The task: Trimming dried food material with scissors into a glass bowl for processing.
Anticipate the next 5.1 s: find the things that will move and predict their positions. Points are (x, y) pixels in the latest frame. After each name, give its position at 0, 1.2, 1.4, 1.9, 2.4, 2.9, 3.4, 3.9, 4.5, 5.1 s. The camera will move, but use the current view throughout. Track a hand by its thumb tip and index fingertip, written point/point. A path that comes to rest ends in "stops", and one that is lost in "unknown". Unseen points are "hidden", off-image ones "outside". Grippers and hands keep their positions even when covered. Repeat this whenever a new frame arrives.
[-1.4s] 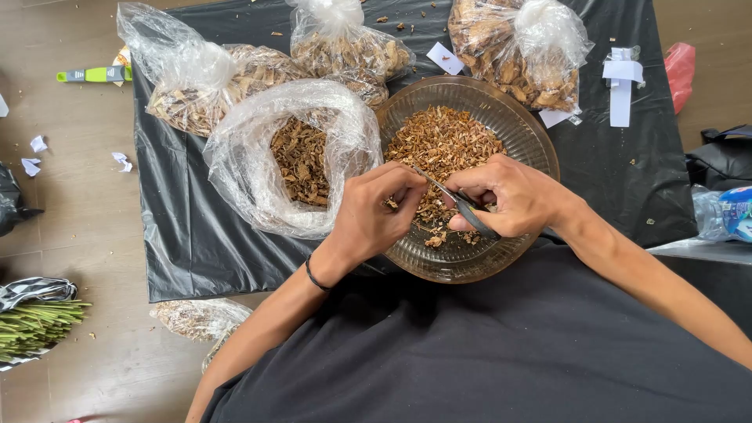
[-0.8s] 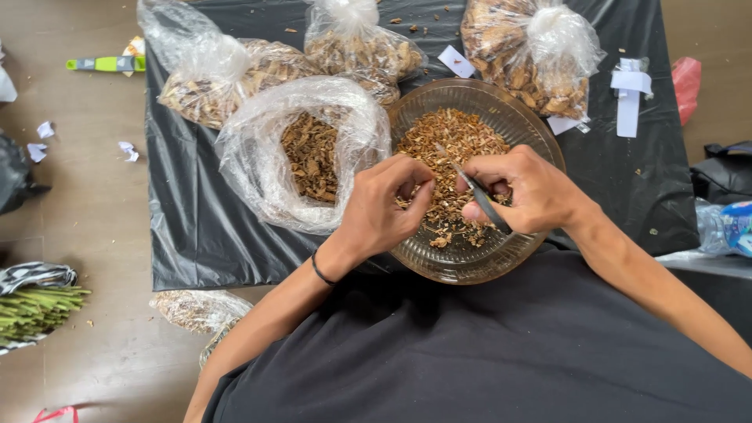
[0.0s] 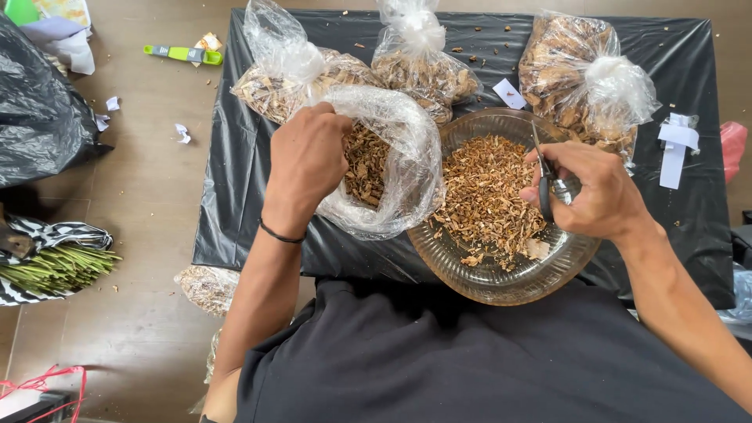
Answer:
scissors with black and green handles: (544, 176) (541, 179) (540, 179) (540, 178) (540, 179) (539, 178) (539, 179) (542, 182) (523, 216) (518, 214)
small dried brown pieces: hidden hidden hidden hidden hidden (359, 156) (357, 154) (399, 163) (492, 180) (490, 184)
left hand: (322, 136)/(350, 140) (336, 147)/(367, 133) (332, 152)/(359, 129) (355, 166)/(367, 147) (367, 164)/(362, 162) (358, 152)/(354, 164) (354, 152)/(347, 167) (392, 162)/(385, 180) (481, 178)/(486, 194) (480, 188)/(487, 190)
right hand: (521, 196)/(528, 163) (518, 199)/(527, 166) (519, 197)/(527, 165) (520, 197)/(527, 165) (519, 198)/(526, 166) (518, 199)/(528, 166) (518, 199)/(527, 166) (520, 201)/(528, 168) (509, 230)/(505, 220) (502, 231)/(506, 226)

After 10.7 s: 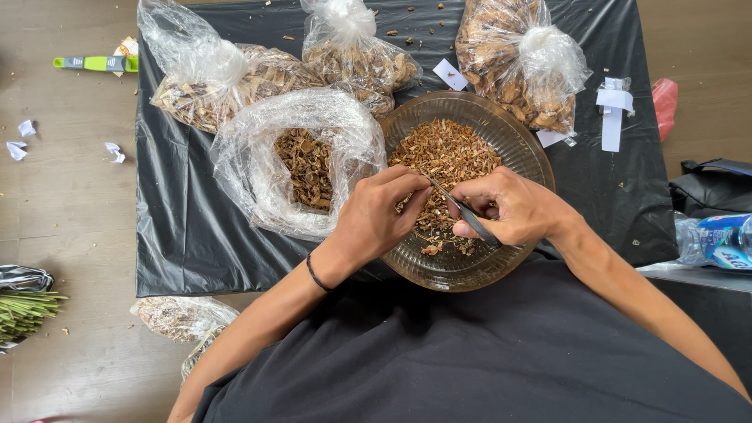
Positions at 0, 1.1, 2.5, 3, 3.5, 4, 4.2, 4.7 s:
scissors with black and green handles: (459, 207) (490, 164) (561, 180) stops
left hand: (424, 192)/(432, 190) (384, 171)/(388, 167) (311, 145)/(322, 142) (305, 150)/(319, 148) (305, 155)/(321, 135) (307, 154)/(320, 138) stops
right hand: (456, 228)/(463, 225) (471, 188)/(475, 169) (608, 171)/(599, 157) outside outside (655, 410)/outside (654, 415)/outside (644, 404)/outside

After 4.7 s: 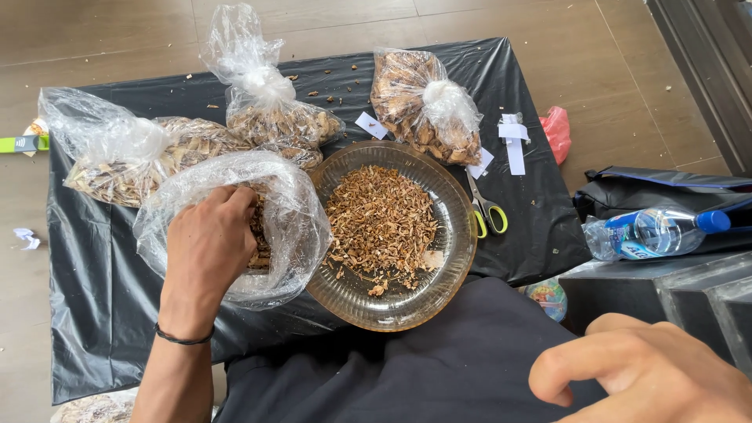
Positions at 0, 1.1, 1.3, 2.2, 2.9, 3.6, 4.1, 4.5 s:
scissors with black and green handles: (482, 204) (482, 204) (482, 204) (482, 204) (482, 204) (482, 204) (480, 205) (518, 203)
small dried brown pieces: hidden hidden hidden hidden (241, 242) (276, 240) (354, 213) (363, 219)
left hand: (237, 216)/(248, 202) (222, 219)/(232, 217) (223, 218)/(234, 217) (267, 272)/(264, 262) (238, 243)/(241, 246) (277, 236)/(278, 240) (349, 213)/(346, 222) (356, 221)/(363, 227)
right hand: (570, 406)/outside (527, 382)/(522, 357) (524, 376)/(519, 354) (440, 355)/(408, 352) (428, 341)/(396, 322) (478, 228)/(490, 217) (470, 225)/(486, 208) (528, 222)/(514, 192)

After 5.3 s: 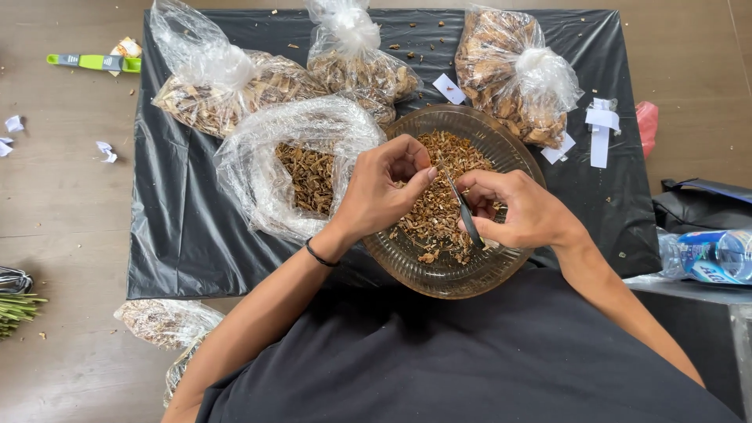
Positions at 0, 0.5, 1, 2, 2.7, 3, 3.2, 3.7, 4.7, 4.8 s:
left hand: (429, 172)/(429, 169) (431, 177)/(431, 177) (435, 178)/(440, 177) (438, 187)/(428, 195) (437, 192)/(424, 201) (437, 198)/(430, 207) (438, 196)/(429, 203) (438, 190)/(428, 196) stops

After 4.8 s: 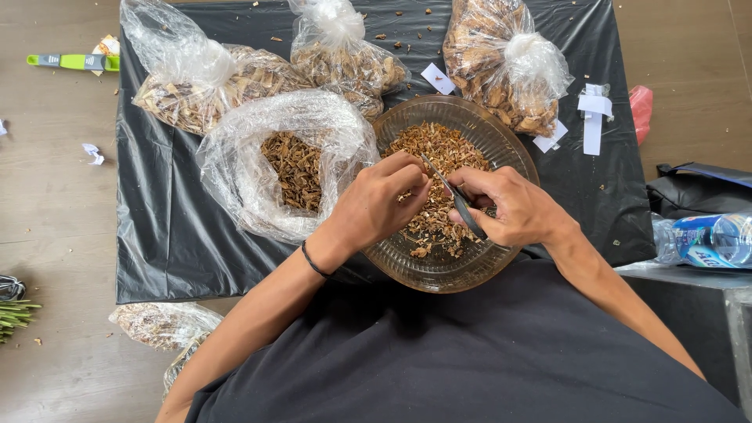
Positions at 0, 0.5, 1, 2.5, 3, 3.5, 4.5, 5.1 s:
left hand: (425, 184)/(414, 195) (428, 181)/(421, 189) (427, 183)/(419, 191) (421, 175)/(434, 176) (417, 173)/(429, 172) (421, 178)/(427, 175) stops

